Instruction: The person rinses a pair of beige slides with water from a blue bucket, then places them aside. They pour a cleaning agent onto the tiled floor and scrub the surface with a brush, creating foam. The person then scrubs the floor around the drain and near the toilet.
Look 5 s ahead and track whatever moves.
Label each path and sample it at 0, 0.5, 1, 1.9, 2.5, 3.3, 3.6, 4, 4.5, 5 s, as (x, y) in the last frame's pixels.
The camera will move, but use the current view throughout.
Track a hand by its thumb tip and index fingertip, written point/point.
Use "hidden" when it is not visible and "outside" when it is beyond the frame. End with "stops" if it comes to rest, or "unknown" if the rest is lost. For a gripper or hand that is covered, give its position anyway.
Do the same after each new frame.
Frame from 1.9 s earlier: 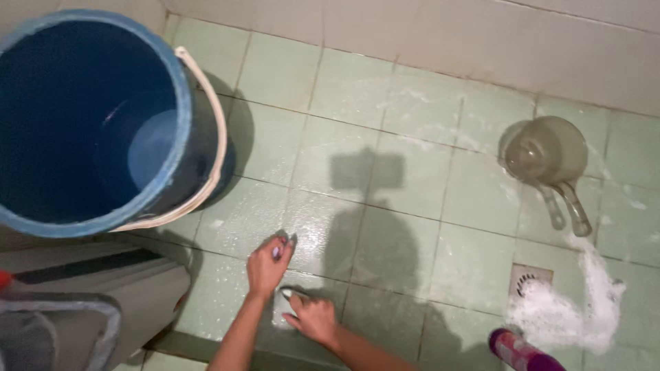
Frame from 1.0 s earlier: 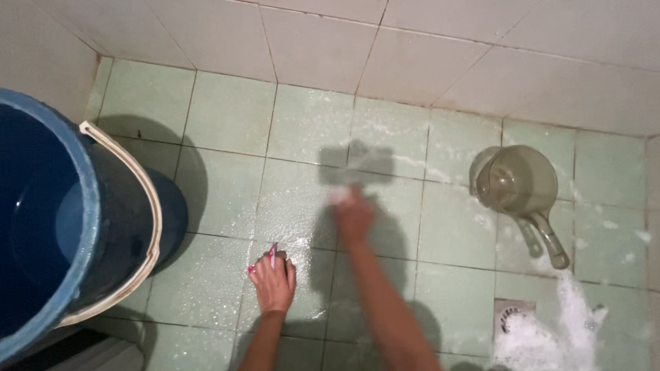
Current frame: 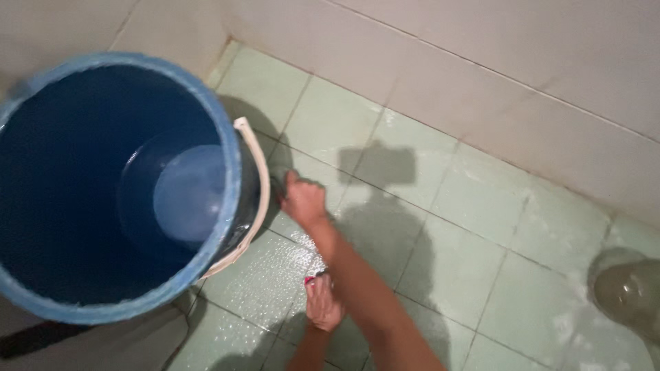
pale scrub brush: (286, 188) (545, 217) (321, 128) (395, 136) (621, 236) (631, 250) (504, 203) (591, 216) (502, 196) (534, 286)
pink detergent sachet: (316, 278) (314, 268) (315, 271) (325, 264) (313, 261) (395, 261) (389, 261) (395, 260) (401, 264) (402, 253)
left hand: (345, 287)/(342, 271) (336, 281)/(332, 269) (334, 280)/(333, 267) (341, 277)/(337, 266) (330, 274)/(325, 258) (416, 271)/(408, 262) (412, 268)/(402, 261) (418, 273)/(408, 267) (422, 275)/(413, 267) (420, 266)/(413, 259)
right hand: (293, 191)/(301, 171) (542, 197)/(566, 220) (317, 130)/(335, 116) (377, 139)/(390, 141) (609, 227)/(638, 244) (616, 243)/(632, 259) (495, 208)/(519, 198) (568, 207)/(600, 210) (496, 203)/(516, 198) (539, 290)/(564, 294)

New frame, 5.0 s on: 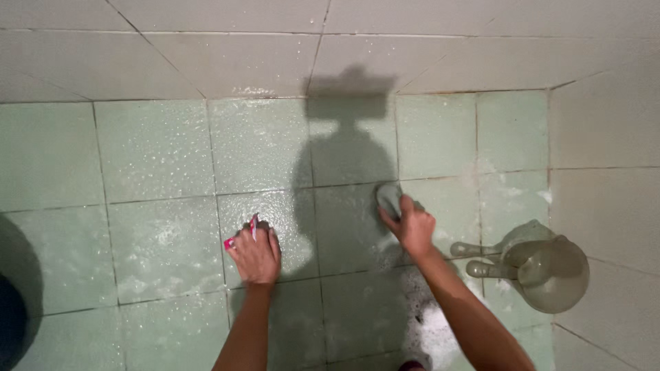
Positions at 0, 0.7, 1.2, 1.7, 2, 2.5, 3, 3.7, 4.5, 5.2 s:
pale scrub brush: (392, 203) (406, 217) (401, 206) (480, 173) (458, 184) (385, 239) (384, 255) (485, 291) (510, 363) outside
pink detergent sachet: (245, 232) (245, 239) (245, 234) (250, 241) (250, 239) (242, 237) (288, 269) (359, 317) hidden hidden
purple bottle with red cap: (412, 366) (412, 366) (412, 366) (412, 366) (412, 366) (412, 366) (412, 366) (412, 366) outside (464, 361)
left hand: (270, 237)/(261, 232) (270, 240)/(261, 235) (271, 235)/(263, 232) (275, 239)/(267, 232) (277, 238)/(267, 235) (268, 234)/(256, 237) (309, 274)/(310, 266) (374, 310)/(356, 325) outside (469, 370)/(462, 347)
right hand: (396, 206)/(417, 200) (392, 215)/(411, 215) (400, 201)/(401, 206) (462, 174)/(487, 177) (444, 184)/(468, 187) (376, 249)/(391, 235) (387, 268)/(386, 255) (482, 301)/(483, 287) outside/(496, 360) outside

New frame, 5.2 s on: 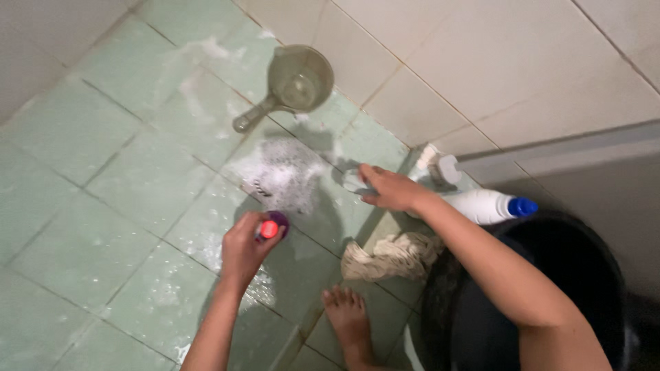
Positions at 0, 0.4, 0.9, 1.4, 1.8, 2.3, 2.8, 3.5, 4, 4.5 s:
pale scrub brush: (360, 181) (345, 220) (288, 255) (268, 251) (352, 178) (336, 241) (403, 175) (362, 169) (323, 197) (312, 114)
pink detergent sachet: hidden hidden (192, 319) (209, 316) (217, 317) (243, 292) (247, 297) (244, 223) (276, 190) (220, 224)
translucent gray water dipper: (299, 80) (299, 80) (299, 80) (299, 80) (299, 80) (299, 80) (299, 80) (299, 80) (302, 124) (151, 173)
purple bottle with red cap: (271, 227) (175, 239) (136, 277) stops
left hand: (282, 229)/(267, 219) (190, 233)/(168, 229) (213, 305)/(203, 302) (228, 309)/(219, 300) (233, 308)/(225, 297) (253, 296)/(246, 281) (253, 298)/(245, 285) (255, 228)/(240, 207) (292, 190)/(289, 196) (228, 219)/(224, 216)
right hand: (363, 202)/(363, 182) (354, 237)/(357, 206) (282, 269)/(278, 261) (268, 266)/(278, 246) (342, 197)/(358, 187) (347, 248)/(349, 239) (387, 184)/(408, 181) (350, 190)/(367, 175) (325, 208)/(329, 185) (319, 119)/(319, 104)

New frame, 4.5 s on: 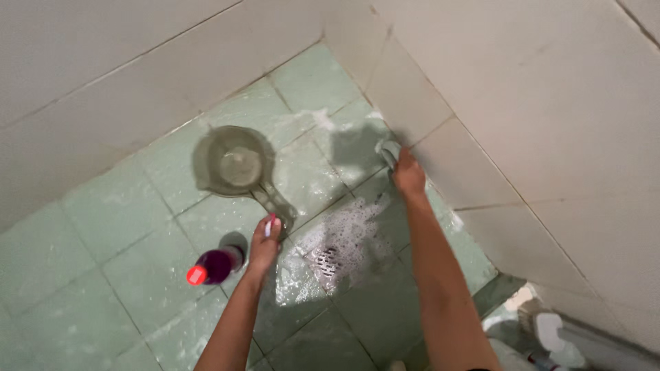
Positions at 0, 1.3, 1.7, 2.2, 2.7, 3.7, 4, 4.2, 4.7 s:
pale scrub brush: (391, 156) (349, 198) (386, 219) (369, 225) (320, 262) (299, 329) (324, 303) (342, 285) (358, 273)
pink detergent sachet: (270, 227) (254, 248) stops
translucent gray water dipper: (236, 162) (193, 142) stops
left hand: (278, 222)/(275, 217) (283, 301)/(258, 273) (288, 305)/(273, 279) (288, 310)/(280, 289) (287, 310)/(280, 292) (239, 318)/(235, 303) (238, 318)/(235, 305) stops
right hand: (396, 163)/(402, 149) (356, 197)/(358, 200) (402, 213)/(399, 223) (387, 212)/(381, 220) (327, 262)/(329, 264) (298, 298)/(299, 315) (326, 281)/(314, 292) (345, 262)/(335, 274) (363, 255)/(354, 264)

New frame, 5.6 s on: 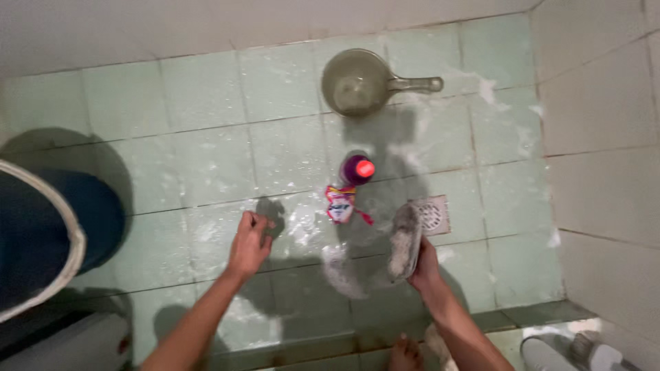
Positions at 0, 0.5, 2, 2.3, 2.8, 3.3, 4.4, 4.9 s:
pale scrub brush: (405, 242) (349, 230) outside outside outside outside outside outside
left hand: (266, 239)/(270, 224) (196, 283)/(200, 259) outside outside outside outside outside outside
right hand: (418, 235)/(402, 230) (362, 228)/(349, 219) outside outside outside outside unknown

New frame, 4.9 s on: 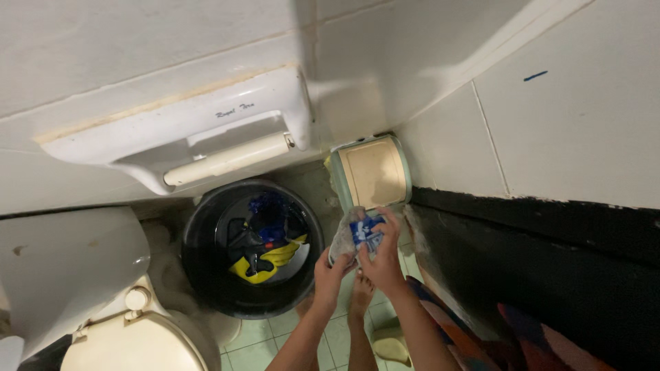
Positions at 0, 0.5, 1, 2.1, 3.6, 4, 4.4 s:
pale scrub brush: (345, 237) (344, 232) (350, 237) (353, 241) (346, 257) (346, 251) (337, 256)
blue sachet: (367, 231) (374, 214) (368, 218) (368, 232) (362, 263) (365, 253) (425, 226)
left hand: (346, 254)/(347, 246) (345, 254)/(336, 245) (350, 258)/(343, 248) (357, 263)/(346, 253) (349, 262)/(344, 253) (342, 263)/(338, 255) (328, 270)/(321, 258)
right hand: (367, 242)/(378, 224) (367, 216)/(374, 207) (370, 234)/(368, 215) (367, 239)/(368, 225) (366, 266)/(358, 250) (368, 247)/(372, 232) (419, 229)/(425, 223)

